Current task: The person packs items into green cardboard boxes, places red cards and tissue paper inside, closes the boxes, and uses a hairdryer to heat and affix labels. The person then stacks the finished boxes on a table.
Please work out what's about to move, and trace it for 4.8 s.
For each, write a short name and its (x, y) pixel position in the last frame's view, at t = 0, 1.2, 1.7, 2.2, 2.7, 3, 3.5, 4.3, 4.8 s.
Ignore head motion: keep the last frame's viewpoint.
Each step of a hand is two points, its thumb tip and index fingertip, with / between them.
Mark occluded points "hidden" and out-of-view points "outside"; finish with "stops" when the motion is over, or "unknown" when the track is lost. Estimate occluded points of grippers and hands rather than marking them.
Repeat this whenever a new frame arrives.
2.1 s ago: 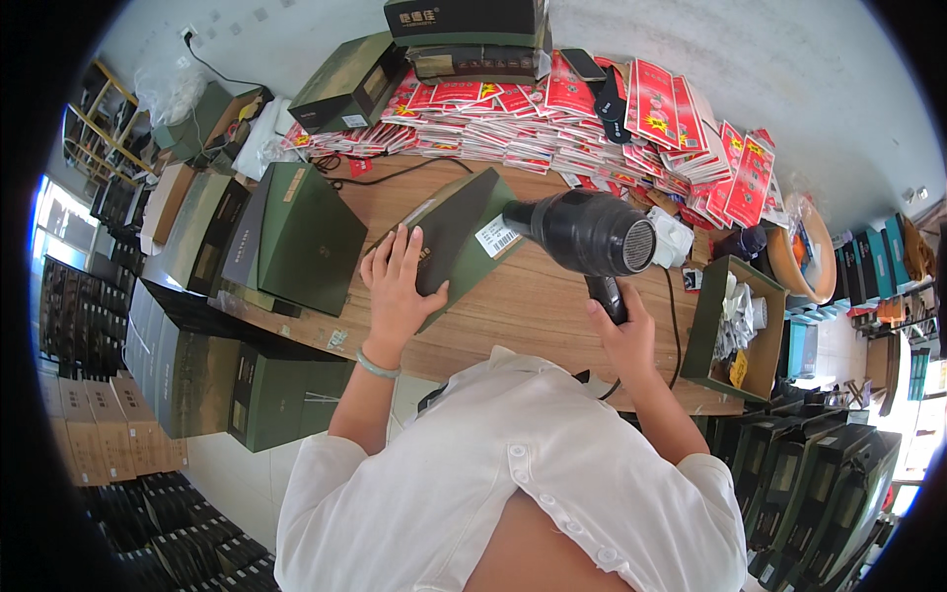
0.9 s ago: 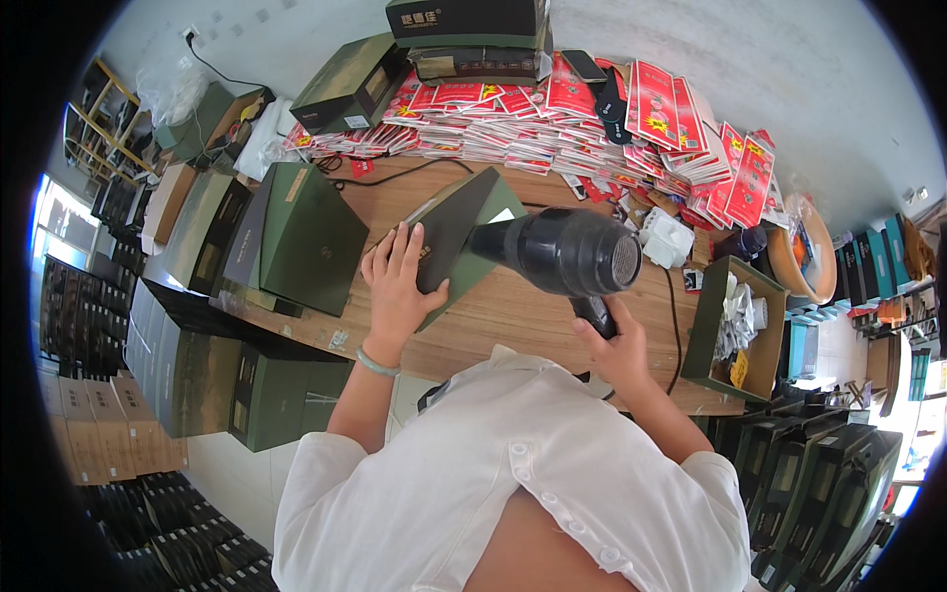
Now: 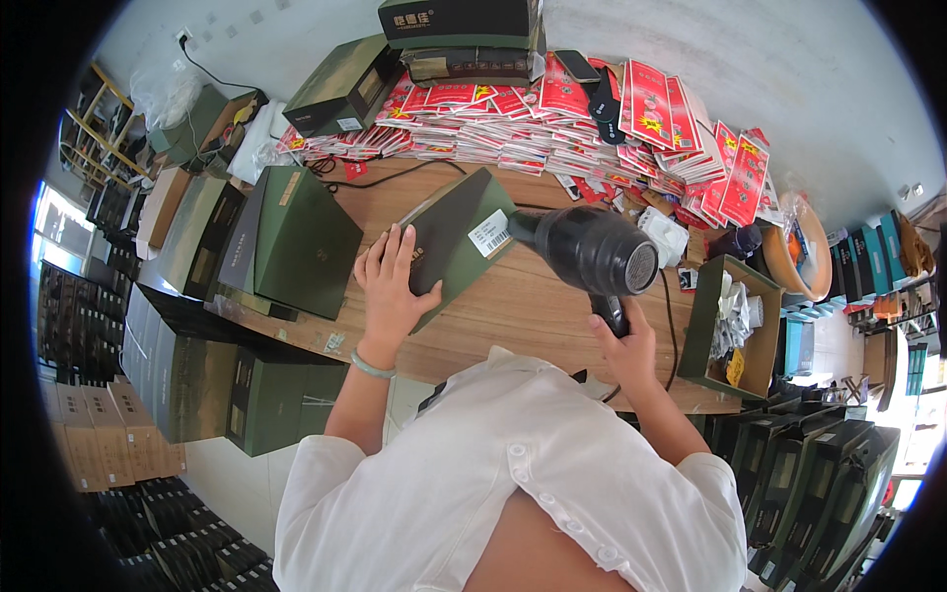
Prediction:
black hair dryer: (592, 250) (569, 266) (593, 256) (581, 237) (575, 248) (596, 242) (657, 271) (656, 283) (656, 283)
green and black shoebox: hidden hidden hidden (447, 240) (445, 239) (446, 242) (490, 307) (490, 316) (489, 319)
white barcode label: (490, 232) (490, 232) (490, 232) (490, 232) (490, 232) (490, 232) (553, 298) (543, 306) (539, 311)
right hand: (590, 318)/(609, 298) (573, 337)/(593, 309) (590, 322)/(607, 306) (581, 307)/(601, 288) (577, 321)/(596, 298) (594, 307)/(607, 298) (657, 296)/(650, 314) (562, 287)/(556, 272) (561, 286)/(547, 270)

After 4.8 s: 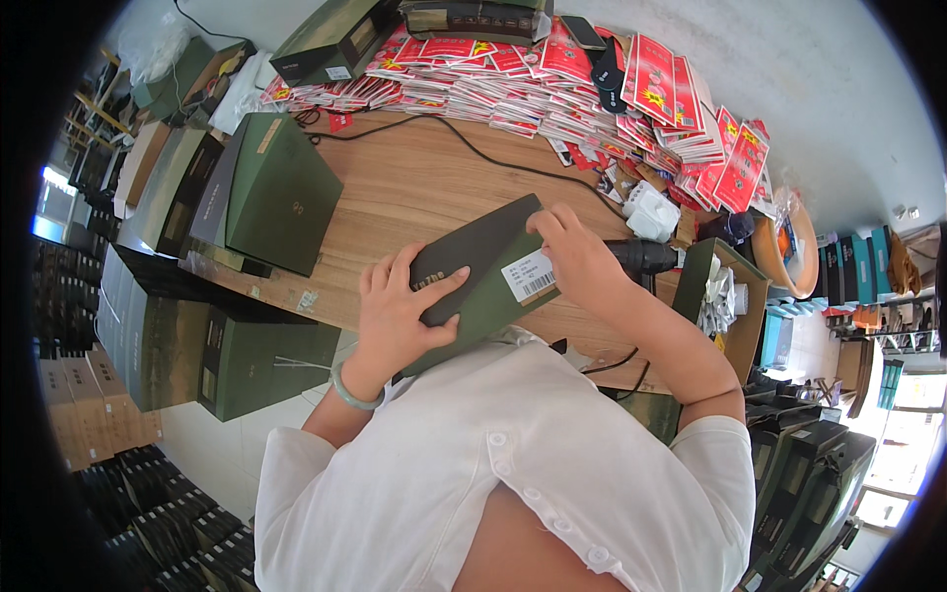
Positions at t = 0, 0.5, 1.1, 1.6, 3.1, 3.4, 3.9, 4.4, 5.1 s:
green and black shoebox: (472, 281) (473, 282) (471, 278) (471, 273) (438, 281) stops
white barcode label: (528, 275) (532, 274) (526, 274) (538, 281) (338, 319) (346, 229) (319, 209) (317, 222) (303, 218)
green and black shoebox: (266, 192) (266, 192) (266, 192) (266, 192) (271, 187) (284, 186) (311, 225) (311, 230) (305, 230)
left hand: (448, 318)/(463, 278) (448, 316)/(463, 276) (446, 315)/(460, 272) (447, 312)/(462, 268) (256, 248)/(206, 213) (273, 204)/(232, 159) (268, 279)/(263, 199) (269, 280)/(262, 208) (296, 279)/(301, 230)
right hand: (550, 251)/(537, 233) (556, 254)/(552, 242) (558, 262)/(552, 254) (575, 268)/(568, 259) (333, 324)/(363, 280) (337, 243)/(380, 192) (318, 221)/(345, 183) (323, 233)/(336, 195) (324, 217)/(332, 192)

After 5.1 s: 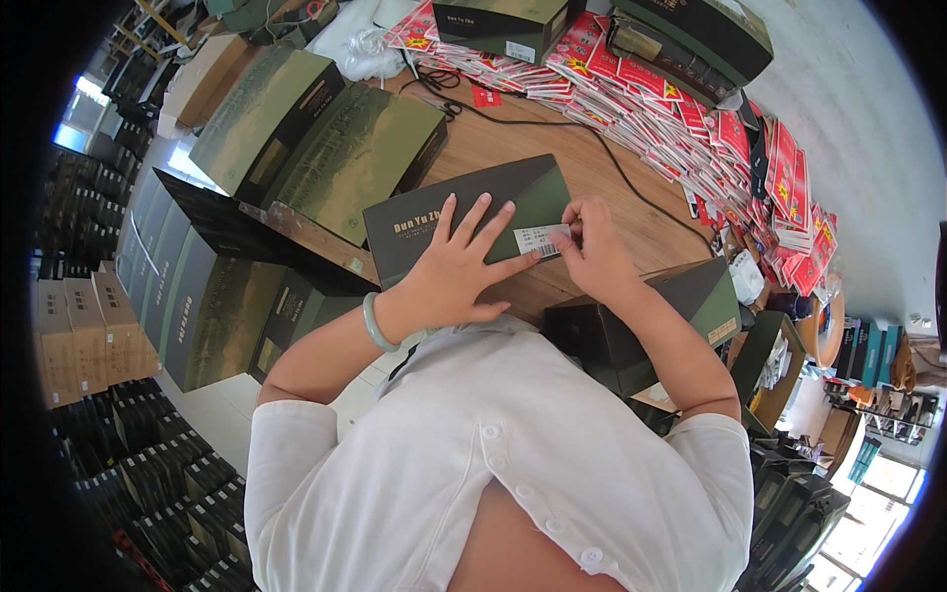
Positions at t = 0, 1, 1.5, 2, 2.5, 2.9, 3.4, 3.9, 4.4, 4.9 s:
white barcode label: (542, 241) (543, 240) (547, 241) (544, 237) (545, 234) (546, 237) (543, 240) (539, 243) (492, 439) (337, 583)
green and black shoebox: (471, 225) (466, 222) (471, 225) (471, 225) (470, 223) (466, 224) (465, 233) (469, 233) (455, 343) (323, 542)
left hand: (504, 301)/(536, 254) (503, 291)/(532, 234) (514, 275)/(539, 220) (514, 276)/(531, 220) (515, 271)/(516, 200) (514, 275)/(521, 201) (471, 254)/(444, 182) (372, 255)/(405, 249) (384, 372)/(428, 347) (330, 543)/(337, 512)
right hand: (550, 240)/(570, 218) (554, 221)/(571, 216) (602, 210)/(634, 174) (535, 284)/(561, 228) (515, 282)/(534, 221) (552, 246)/(594, 193) (505, 167)/(546, 126) (577, 156)/(524, 189) (512, 234)/(489, 270) (274, 471)/(294, 471)

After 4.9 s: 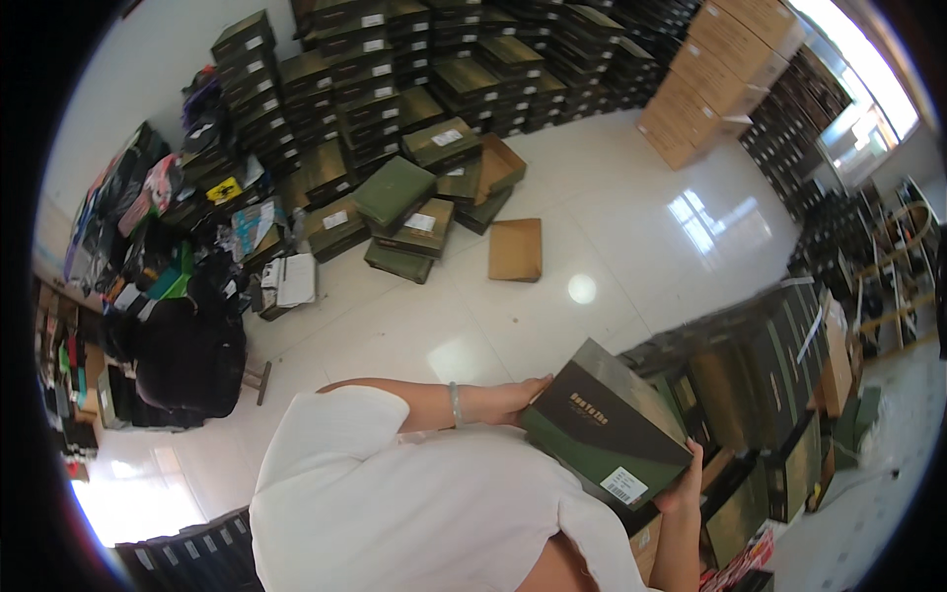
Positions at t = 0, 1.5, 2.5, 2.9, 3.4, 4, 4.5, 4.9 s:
white barcode label: (623, 485) hidden (364, 30) (364, 30) hidden hidden hidden hidden
green and black shoebox: (610, 429) (462, 101) (308, 84) (308, 84) hidden hidden hidden hidden
left hand: (553, 371)/(567, 394) (445, 124)/(432, 145) (435, 273)/(438, 284) (438, 250)/(438, 259) (457, 385)/(459, 394) outside outside outside
right hand: (692, 441)/(664, 436) (485, 111)/(474, 127) (420, 125)/(423, 133) (470, 218)/(470, 221) (351, 237)/(353, 238) (380, 454)/(378, 455) (361, 519)/(358, 517) (388, 555)/(386, 555)

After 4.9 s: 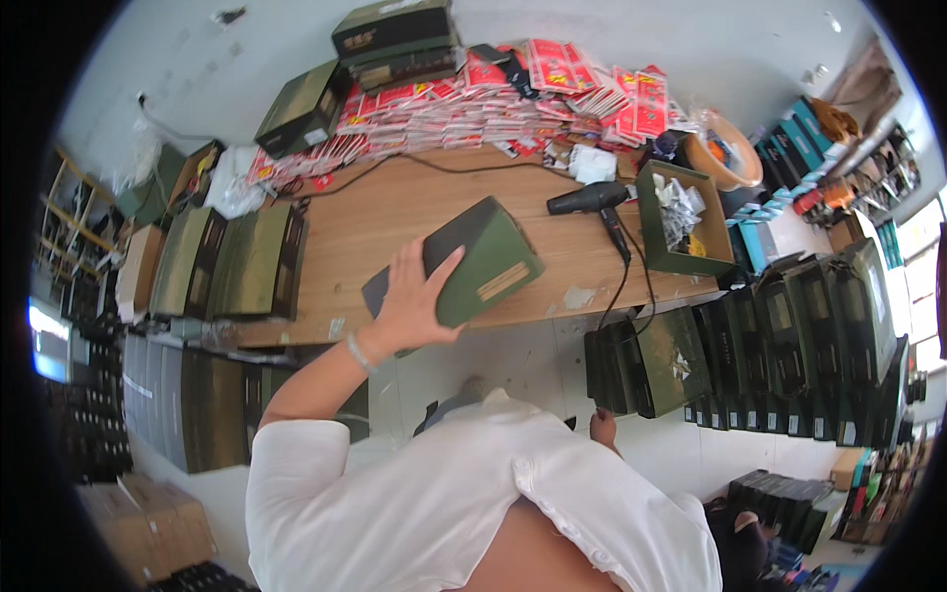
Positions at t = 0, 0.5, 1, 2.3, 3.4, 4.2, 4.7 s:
green and black shoebox: (459, 274) (392, 447) (389, 567) (282, 561) hidden hidden hidden
green and black shoebox: (204, 407) (204, 407) (204, 407) (199, 400) (351, 334) (432, 278) (406, 258)
left hand: (456, 328)/(461, 253) (431, 513)/(397, 514) (418, 559)/(382, 552) (206, 442)/(170, 440) (318, 398)/(302, 397) (355, 291)/(365, 297) (320, 295)/(334, 297)
right hand: (594, 414)/(597, 410) (586, 367)/(584, 360) (540, 388)/(541, 382) (495, 437)/(500, 424) (495, 385)/(496, 378) (501, 301)/(495, 305) (476, 262)/(472, 271)

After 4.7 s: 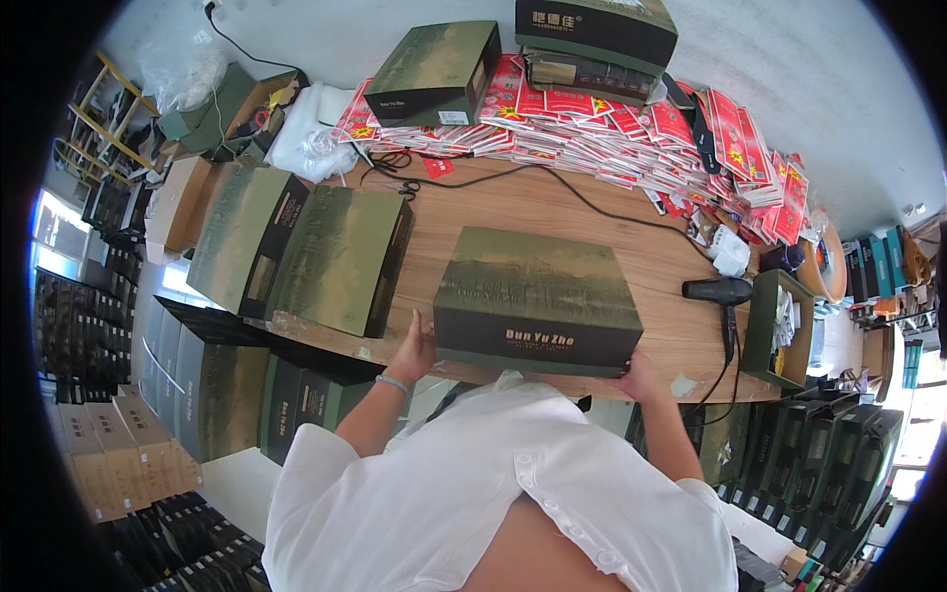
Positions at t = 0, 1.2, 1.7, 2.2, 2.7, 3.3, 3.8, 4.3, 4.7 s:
green and black shoebox: (536, 303) (473, 273) (465, 264) (475, 265) stops
green shoebox with torn lid: (719, 443) (719, 443) (719, 443) (721, 447) (727, 480) (723, 406) (652, 353) (663, 342) (665, 344)
left hand: (426, 321)/(439, 323) (381, 339)/(378, 325) (417, 336)/(407, 309) (516, 424)/(532, 391) (640, 440)/(643, 430) (648, 368)/(645, 372) (592, 310)/(573, 295) (606, 373)/(586, 388) (591, 337)/(577, 341)
right hand: (621, 345)/(608, 345) (580, 338)/(605, 321) (678, 486)/(666, 498) (694, 478)/(684, 470) (684, 516)/(678, 507) (726, 458)/(719, 439) (662, 397)/(662, 395) (696, 334)/(720, 325) (703, 393)/(676, 394)

